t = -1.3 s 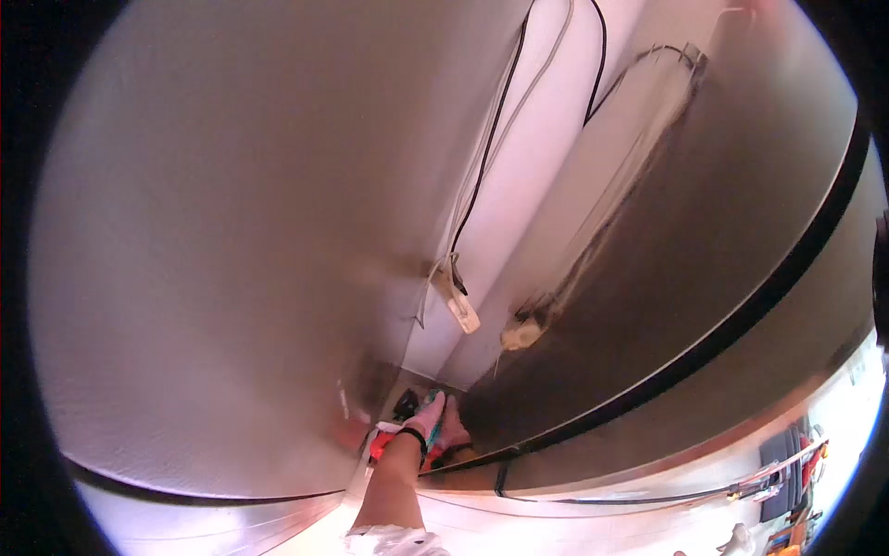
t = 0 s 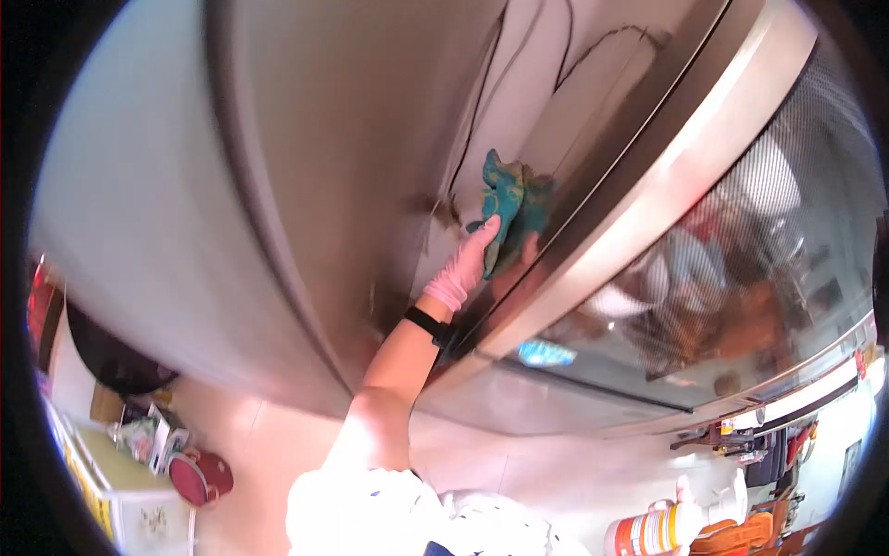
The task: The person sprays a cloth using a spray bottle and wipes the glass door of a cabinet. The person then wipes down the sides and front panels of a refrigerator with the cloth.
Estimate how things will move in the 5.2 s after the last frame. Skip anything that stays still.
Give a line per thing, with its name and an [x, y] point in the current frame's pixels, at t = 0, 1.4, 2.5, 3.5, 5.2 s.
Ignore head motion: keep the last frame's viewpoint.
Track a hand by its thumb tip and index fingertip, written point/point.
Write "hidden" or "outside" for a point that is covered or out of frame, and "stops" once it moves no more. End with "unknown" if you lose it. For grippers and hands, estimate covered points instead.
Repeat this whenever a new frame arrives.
teal and yellow cleaning cloth: [501, 199] [403, 354] [444, 286] [437, 321] [344, 366]
white spray bottle with orange label: [672, 525] outside [556, 480] [544, 508] [512, 458]
left hand: [491, 214]/[512, 218] [408, 336]/[406, 337] [444, 296]/[450, 276] [444, 300]/[446, 306] [339, 357]/[338, 339]
right hand: [676, 493]/[698, 472] outside/[600, 518] [544, 462]/[569, 453] [544, 485]/[564, 473] [517, 474]/[510, 435]

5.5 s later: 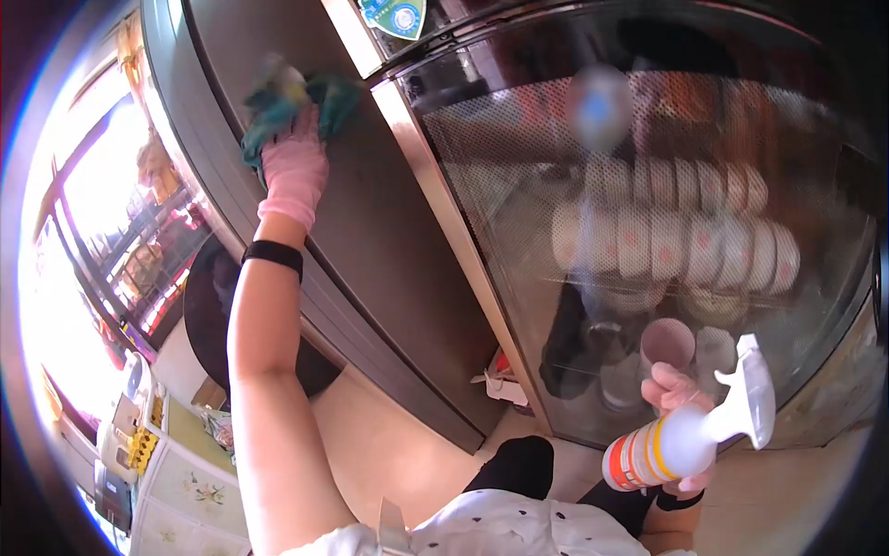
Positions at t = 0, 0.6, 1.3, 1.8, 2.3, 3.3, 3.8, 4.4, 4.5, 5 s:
teal and yellow cleaning cloth: [292, 114] [311, 142] [402, 313] [400, 290] [301, 330] [366, 224] [337, 145] [334, 190] [408, 291] [359, 197]
white spray bottle with orange label: [681, 442] [625, 430] [583, 423] [485, 382] [414, 320] [473, 330] [483, 331] [488, 332] [492, 336] [503, 336]
left hand: [320, 155]/[316, 123] [355, 195]/[361, 162] [401, 312]/[410, 288] [408, 318]/[413, 294] [308, 336]/[301, 308] [379, 241]/[377, 218] [357, 179]/[362, 139] [375, 235]/[384, 198] [418, 311]/[418, 288] [399, 239]/[400, 205]
right hand: [684, 484]/[663, 394] [632, 473]/[614, 374] [588, 456]/[559, 368] [466, 383]/[462, 334] [389, 287]/[383, 265] [440, 305]/[444, 281] [450, 310]/[455, 287] [454, 308]/[460, 287] [462, 307]/[463, 283] [479, 317]/[477, 295]

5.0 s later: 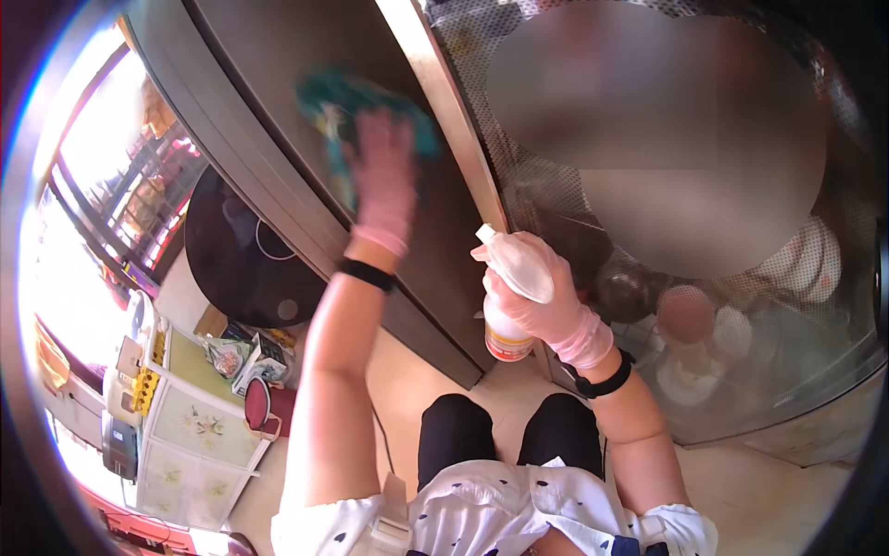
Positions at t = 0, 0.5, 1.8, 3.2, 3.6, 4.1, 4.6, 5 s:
teal and yellow cleaning cloth: [364, 122] [334, 222] [472, 371] [366, 257] [330, 215] hidden outside hidden
white spray bottle with orange label: [511, 299] [531, 314] [529, 315] [548, 333] [479, 260] [256, 50] [173, 35] hidden
left hand: [406, 170]/[410, 132] [344, 234]/[332, 204] [479, 371]/[480, 367] [388, 277]/[393, 249] [324, 232]/[331, 213] unknown
right hand: [486, 274]/[487, 249] [518, 290]/[513, 269] [526, 315]/[516, 296] [531, 319]/[537, 311] [442, 296]/[449, 254] [214, 84]/[235, 64] [154, 80]/[178, 47] unknown

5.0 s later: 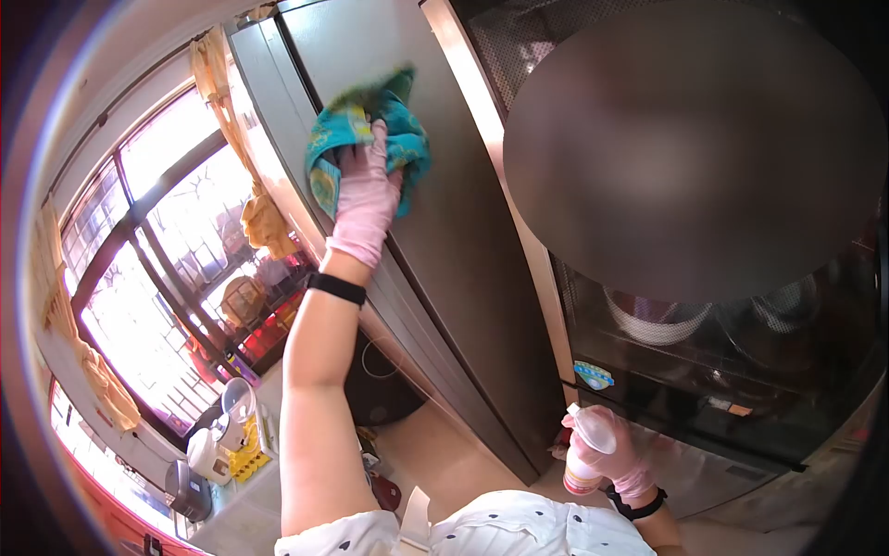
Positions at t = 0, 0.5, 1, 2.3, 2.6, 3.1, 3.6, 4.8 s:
teal and yellow cleaning cloth: [368, 145] [321, 176] [430, 93] [335, 108] [375, 62] [464, 341] [476, 304] [369, 474]
white spray bottle with orange label: [588, 452] [613, 448] [600, 424] [620, 439] [613, 438] [619, 475] [581, 502] [377, 504]
left hand: [404, 163]/[381, 123] [323, 184]/[311, 171] [464, 94]/[460, 61] [340, 109]/[339, 87] [418, 102]/[414, 71] [470, 311]/[468, 294] [477, 305]/[472, 287] [389, 445]/[404, 466]
right hand: [573, 434]/[573, 419] [601, 430]/[604, 417] [586, 412]/[589, 396] [607, 424]/[605, 416] [606, 419]/[605, 405] [615, 457]/[616, 443] [587, 482]/[587, 466] [374, 484]/[375, 465]

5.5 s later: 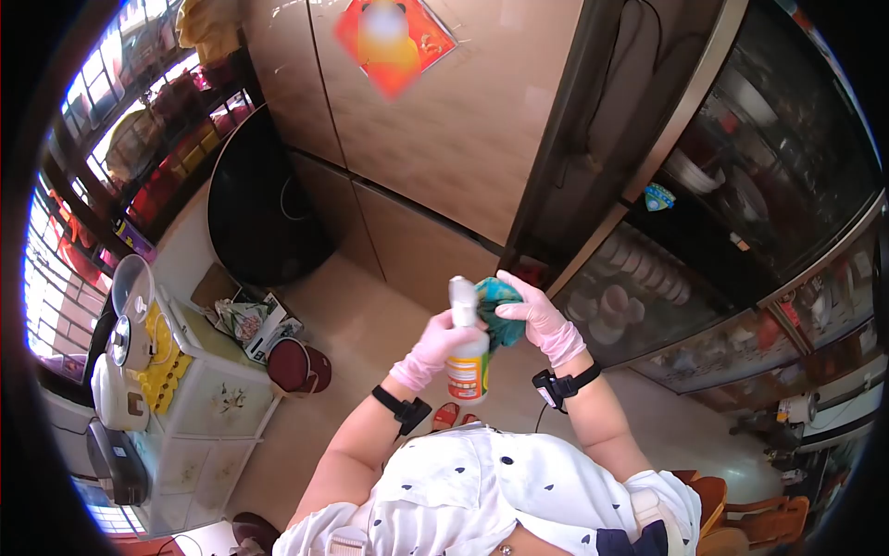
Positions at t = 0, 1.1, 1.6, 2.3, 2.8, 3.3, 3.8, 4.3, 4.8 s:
teal and yellow cleaning cloth: [499, 311] [498, 293] [372, 276] [350, 277] [324, 272] [375, 212] [420, 237] [429, 254] [419, 256]
white spray bottle with orange label: [465, 347] [420, 304] [339, 274] [311, 265] [269, 185] [313, 254] [344, 234] [359, 229] [349, 217]
left hand: [476, 330]/[480, 319] [445, 275]/[446, 279] [363, 240]/[373, 249] [331, 248]/[340, 250] [292, 175]/[307, 177] [324, 225]/[337, 226] [363, 206]/[373, 208] [375, 204]/[384, 205] [368, 196]/[376, 199]
right hand: [500, 303]/[494, 274] [547, 236]/[539, 232] [389, 262]/[395, 265] [360, 252]/[363, 245] [338, 285]/[333, 265] [405, 166]/[381, 171] [451, 168]/[435, 175] [463, 229]/[475, 228] [458, 238]/[437, 232]

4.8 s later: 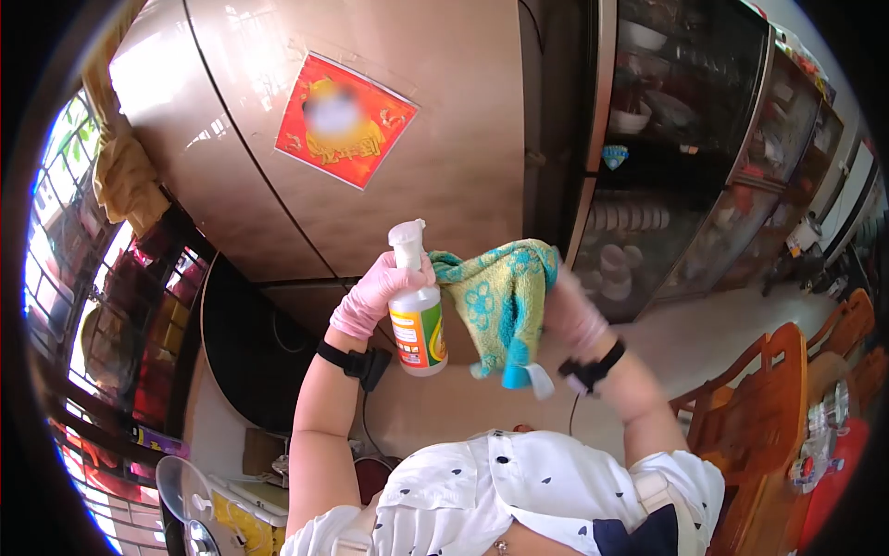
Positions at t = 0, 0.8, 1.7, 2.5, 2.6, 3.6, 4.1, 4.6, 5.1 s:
teal and yellow cleaning cloth: [500, 303] [429, 334] [358, 296] [182, 187] [168, 170] [207, 237] [185, 185] [167, 164] [189, 62]
white spray bottle with orange label: [415, 306] [368, 277] [214, 249] [175, 241] [177, 248] [234, 331] [241, 352] [243, 360] [244, 362]
left hand: [425, 278]/[431, 277] [380, 265]/[377, 203] [193, 214]/[182, 187] [162, 210]/[166, 209] [165, 218]/[169, 218] [235, 317]/[231, 303] [242, 337]/[239, 324] [245, 345]/[241, 333] [244, 344]/[240, 332]
right hand: [525, 270]/[499, 277] [433, 296]/[421, 285] [353, 257]/[348, 242] [173, 162]/[159, 134] [159, 151]/[135, 124] [203, 226]/[195, 219] [189, 202]/[182, 196] [174, 190]/[166, 183] [187, 79]/[181, 60]

